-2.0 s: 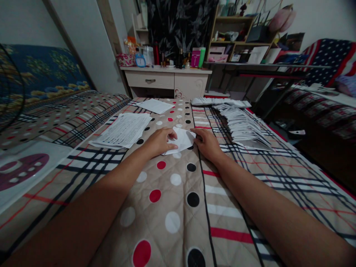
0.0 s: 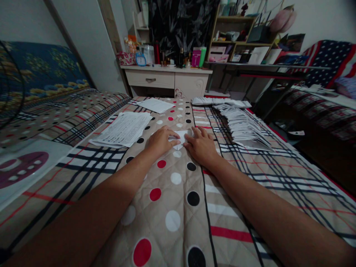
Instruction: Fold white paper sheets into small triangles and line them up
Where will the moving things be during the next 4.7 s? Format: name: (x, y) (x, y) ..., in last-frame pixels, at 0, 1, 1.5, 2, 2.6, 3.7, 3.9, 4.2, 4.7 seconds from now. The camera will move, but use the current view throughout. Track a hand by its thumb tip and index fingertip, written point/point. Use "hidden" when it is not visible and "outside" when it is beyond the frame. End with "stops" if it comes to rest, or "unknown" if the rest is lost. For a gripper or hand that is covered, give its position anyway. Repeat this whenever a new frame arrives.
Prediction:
folded white paper sheet: (180, 138) (179, 137) (177, 138) (178, 137) (178, 137) (178, 137) (179, 135) (183, 131) (179, 135)
left hand: (180, 142)/(179, 138) (170, 137)/(171, 133) (170, 136)/(166, 128) (175, 141)/(173, 126) (173, 138)/(176, 128) (174, 140)/(171, 129) (173, 133)/(171, 128) (167, 132)/(172, 134) (171, 140)/(174, 140)
right hand: (185, 144)/(185, 137) (170, 160)/(171, 143) (186, 141)/(189, 130) (186, 140)/(190, 124) (186, 138)/(185, 130) (187, 139)/(189, 135) (191, 134)/(192, 132) (197, 132)/(193, 131) (188, 138)/(187, 139)

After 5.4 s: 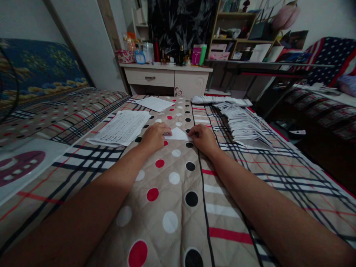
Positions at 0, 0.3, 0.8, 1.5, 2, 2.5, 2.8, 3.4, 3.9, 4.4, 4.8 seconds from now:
folded white paper sheet: (177, 134) (178, 134) (178, 133) (176, 141) (177, 142) (176, 139) (175, 133) (178, 126) (177, 125) (178, 125) (180, 134)
left hand: (162, 136)/(172, 137) (174, 139)/(176, 135) (172, 133)/(174, 134) (170, 135)/(173, 135) (172, 140)/(174, 136) (175, 133)/(176, 125) (168, 125)/(168, 123) (165, 126)/(162, 120) (159, 126)/(159, 119) (167, 127)/(165, 121) (170, 126)/(168, 124)
right hand: (194, 136)/(188, 136) (190, 140)/(186, 135) (184, 136)/(182, 132) (188, 137)/(185, 130) (187, 138)/(184, 134) (185, 133)/(185, 133) (187, 131)/(188, 133) (192, 129)/(187, 128) (191, 130)/(188, 132) (191, 128)/(189, 128) (193, 127)/(192, 120)

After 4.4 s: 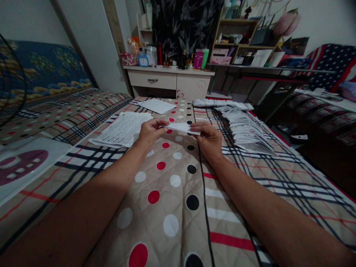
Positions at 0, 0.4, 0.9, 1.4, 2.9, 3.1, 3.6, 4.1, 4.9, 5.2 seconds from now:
folded white paper sheet: (180, 128) (181, 137) (178, 145) (180, 145) (178, 144) (179, 145) (179, 142) (179, 143) (177, 139) (176, 137)
left hand: (169, 130)/(167, 124) (172, 129)/(170, 127) (169, 138)/(171, 137) (179, 144)/(180, 138) (174, 139)/(175, 143) (175, 142)/(174, 138) (178, 139)/(174, 135) (180, 136)/(177, 135) (168, 125)/(169, 125) (165, 123)/(163, 124)
right hand: (192, 131)/(191, 131) (194, 130)/(194, 123) (187, 146)/(184, 137) (190, 138)/(190, 141) (187, 141)/(190, 143) (188, 143)/(190, 138) (188, 141)/(191, 140) (187, 136)/(190, 142) (189, 137)/(188, 139) (188, 137)/(191, 141)

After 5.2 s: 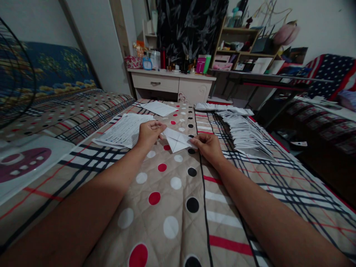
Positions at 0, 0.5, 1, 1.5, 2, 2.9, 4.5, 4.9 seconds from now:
folded white paper sheet: (177, 140) (185, 130) (179, 129) (177, 131) (176, 131) (173, 130) (191, 138) (187, 133)
left hand: (167, 126)/(165, 126) (170, 124)/(168, 128) (179, 130)/(180, 126) (177, 136)/(177, 129) (176, 139)/(181, 127) (171, 133)/(179, 124) (173, 141)/(187, 144) (183, 142)/(182, 142)
right hand: (189, 140)/(192, 144) (195, 135)/(196, 138) (189, 141)/(190, 145) (187, 142)/(188, 146) (183, 145)/(185, 148) (185, 143)/(187, 146) unknown

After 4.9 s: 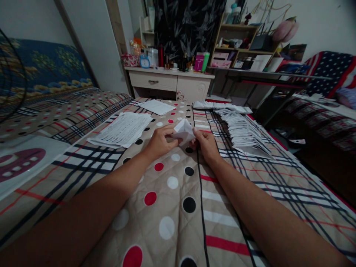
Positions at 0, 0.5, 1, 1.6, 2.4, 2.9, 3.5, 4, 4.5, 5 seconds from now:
folded white paper sheet: (184, 132) (183, 141) (185, 144) (184, 145) (187, 135) (181, 139) (185, 142) (185, 145) (184, 146) (186, 148)
left hand: (180, 140)/(179, 141) (183, 143)/(182, 130) (180, 141)/(183, 133) (178, 134)/(181, 134) (185, 143)/(192, 134) (181, 138)/(182, 127) (182, 142)/(184, 128) (184, 141)/(186, 129) (187, 137)/(187, 136) (188, 143)/(185, 133)
right hand: (193, 129)/(192, 142) (187, 136)/(188, 138) (186, 135)/(190, 142) (184, 137)/(193, 144) (192, 130)/(191, 140) (186, 135)/(188, 137) (189, 134)/(189, 138) (187, 135)/(189, 139) (185, 137)/(191, 142) (187, 134)/(192, 143)

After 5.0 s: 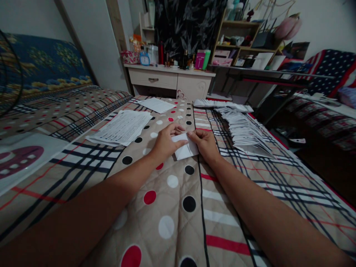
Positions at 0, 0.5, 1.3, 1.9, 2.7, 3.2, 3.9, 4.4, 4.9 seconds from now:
folded white paper sheet: (186, 146) (187, 135) (189, 143) (190, 149) (182, 143) (182, 143) (182, 143) (180, 142) (182, 140)
left hand: (188, 142)/(185, 132) (188, 141)/(186, 137) (182, 132)/(180, 146) (186, 144)/(182, 147) (177, 144)/(176, 138) (176, 143)/(177, 141) (173, 145)/(177, 147) (180, 147)/(176, 132) (185, 149)/(180, 143)
right hand: (187, 132)/(192, 142) (195, 127)/(199, 137) (193, 129)/(197, 138) (192, 129)/(197, 142) (190, 142)/(189, 139) (193, 142)/(189, 139) (191, 144)/(188, 148) (183, 143)/(187, 134) (182, 141)/(187, 140)

